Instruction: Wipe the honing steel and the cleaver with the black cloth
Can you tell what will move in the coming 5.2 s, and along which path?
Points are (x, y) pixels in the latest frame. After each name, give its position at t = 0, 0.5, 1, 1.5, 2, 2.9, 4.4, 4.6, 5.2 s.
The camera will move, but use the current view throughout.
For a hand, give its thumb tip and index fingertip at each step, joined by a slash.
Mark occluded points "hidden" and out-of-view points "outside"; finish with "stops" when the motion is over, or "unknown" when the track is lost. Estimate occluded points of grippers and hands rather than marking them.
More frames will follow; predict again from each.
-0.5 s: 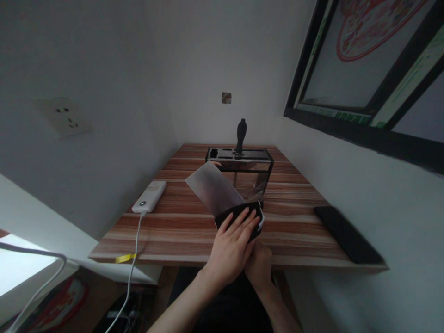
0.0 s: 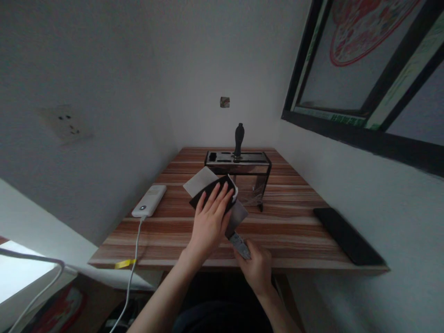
steel cleaver: (234, 216) (223, 210) (212, 192) (219, 205) (213, 199) (222, 212) (221, 206) (219, 204) (222, 213)
black cloth: (214, 192) (193, 173) (221, 208) (235, 222) (226, 213) (191, 177) (240, 223) (236, 218) (197, 181)
left hand: (228, 210)/(233, 191) (210, 185)/(209, 167) (234, 223)/(240, 204) (246, 244)/(255, 224) (238, 233)/(246, 213) (206, 190)/(206, 172) (255, 247)/(263, 227) (251, 241)/(259, 221) (212, 194)/(216, 176)
right hand: (237, 245)/(241, 252) (238, 244)/(242, 253) (241, 246)/(241, 251) (247, 245)/(242, 251) (240, 245)/(241, 250) (238, 245)/(242, 253) (248, 248)/(242, 251) (245, 246)/(241, 252) (238, 245)/(240, 252)

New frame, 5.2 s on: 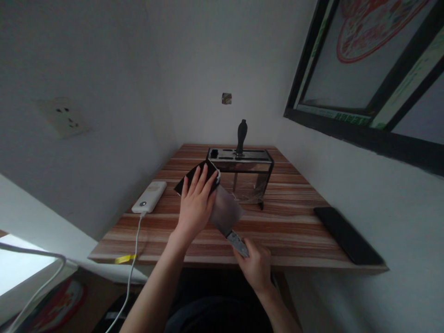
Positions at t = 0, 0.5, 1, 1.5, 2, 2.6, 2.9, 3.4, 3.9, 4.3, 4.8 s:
steel cleaver: (223, 211) (229, 215) (217, 199) (220, 203) (202, 184) (223, 210) (231, 214) (219, 198) (214, 196) (233, 215) (223, 208)
black cloth: (198, 178) (205, 187) (230, 214) (235, 219) (215, 198) (191, 174) (209, 190) (230, 213) (227, 211) (210, 191) (191, 172)
left hand: (213, 191)/(217, 173) (221, 203)/(224, 184) (242, 234)/(250, 214) (247, 240)/(255, 221) (230, 215)/(235, 196) (208, 185)/(208, 167) (224, 205)/(226, 186) (244, 232)/(250, 212) (242, 230)/(249, 210) (225, 207)/(229, 188) (207, 183)/(207, 165)

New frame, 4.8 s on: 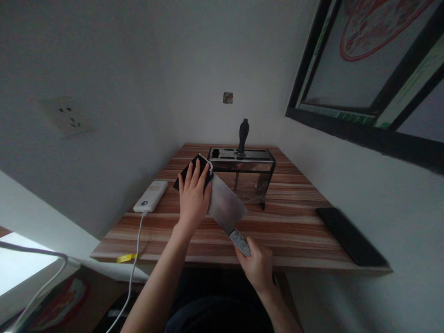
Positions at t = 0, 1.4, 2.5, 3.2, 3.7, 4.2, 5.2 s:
steel cleaver: (224, 208) (221, 200) (227, 213) (221, 202) (212, 193) (224, 210) (221, 203)
black cloth: (193, 171) (234, 217) (202, 180) (236, 218) (226, 207) (195, 176) (239, 220)
left hand: (208, 183)/(209, 165) (248, 237)/(256, 221) (219, 194)/(221, 175) (252, 238)/(259, 220) (241, 227)/(248, 207) (211, 189)/(213, 172) (253, 241)/(262, 223)
right hand: (239, 242)/(244, 251) (243, 243)/(243, 247) (240, 243)/(243, 251) (248, 244)/(243, 249) (242, 243)/(242, 247) (239, 243)/(242, 249) (248, 244)/(243, 250)

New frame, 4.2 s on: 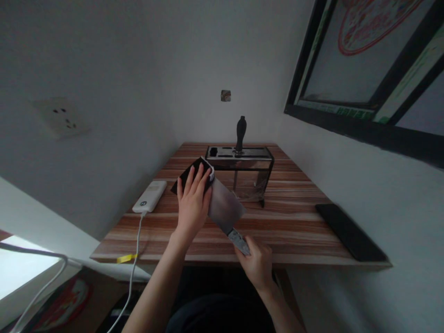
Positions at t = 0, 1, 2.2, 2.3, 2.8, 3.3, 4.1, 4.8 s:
steel cleaver: (223, 208) (220, 201) (219, 210) (218, 210) (257, 187) (363, 106) hidden hidden
black cloth: (193, 175) (238, 218) (189, 172) (185, 175) (180, 189) (244, 222) (238, 226) (237, 225)
left hand: (209, 188)/(211, 171) (252, 239)/(261, 220) (191, 183)/(194, 165) (184, 182)/(186, 165) (169, 187)/(173, 179) (240, 229)/(249, 223) (236, 224)/(245, 216) (216, 196)/(223, 194)
right hand: (239, 241)/(242, 247) (247, 242)/(242, 248) (241, 243)/(241, 249) (240, 243)/(241, 249) (283, 224)/(287, 228) (396, 160)/(436, 141) unknown

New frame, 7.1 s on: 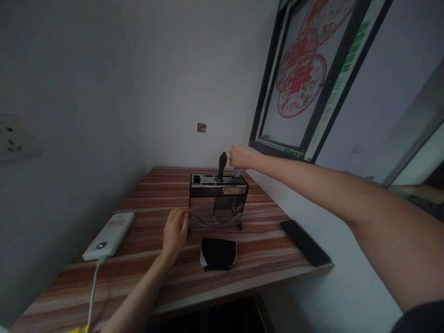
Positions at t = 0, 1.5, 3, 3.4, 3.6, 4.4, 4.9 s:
steel cleaver: (234, 190) (273, 201) stops
metal and clear plastic knife rack: (217, 202) (219, 202) (254, 198) (260, 200) stops
left hand: (186, 213)/(192, 214) (193, 206)/(193, 188) (234, 200)/(229, 185) (241, 202)/(236, 187) stops
right hand: (235, 166)/(237, 167) (242, 202)/(239, 188) (276, 197)/(272, 189) (282, 199)/(278, 192) stops

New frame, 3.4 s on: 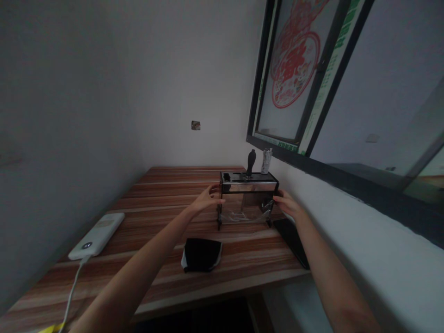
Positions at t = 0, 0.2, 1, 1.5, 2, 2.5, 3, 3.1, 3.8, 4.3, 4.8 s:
black cloth: (202, 254) (202, 254) (202, 254) (202, 254) (202, 254) (202, 254) (202, 254) (202, 254) (219, 253) (256, 250) (255, 249)
left hand: (225, 201)/(223, 185) (226, 201)/(224, 186) (226, 201)/(223, 186) (226, 201)/(222, 187) (226, 203)/(221, 187) (225, 204)/(216, 182) (192, 236)/(195, 233) (190, 239)/(193, 236) (204, 243)/(207, 238) (239, 243)/(242, 237) (238, 244)/(242, 238)
right hand: (272, 198)/(269, 190) (272, 198)/(269, 190) (271, 198)/(268, 191) (271, 198)/(268, 191) (271, 198)/(268, 192) (272, 198)/(268, 191) (242, 239)/(241, 238) (228, 244)/(227, 244) (234, 243)/(235, 241) (265, 238)/(264, 234) (265, 238)/(264, 233)

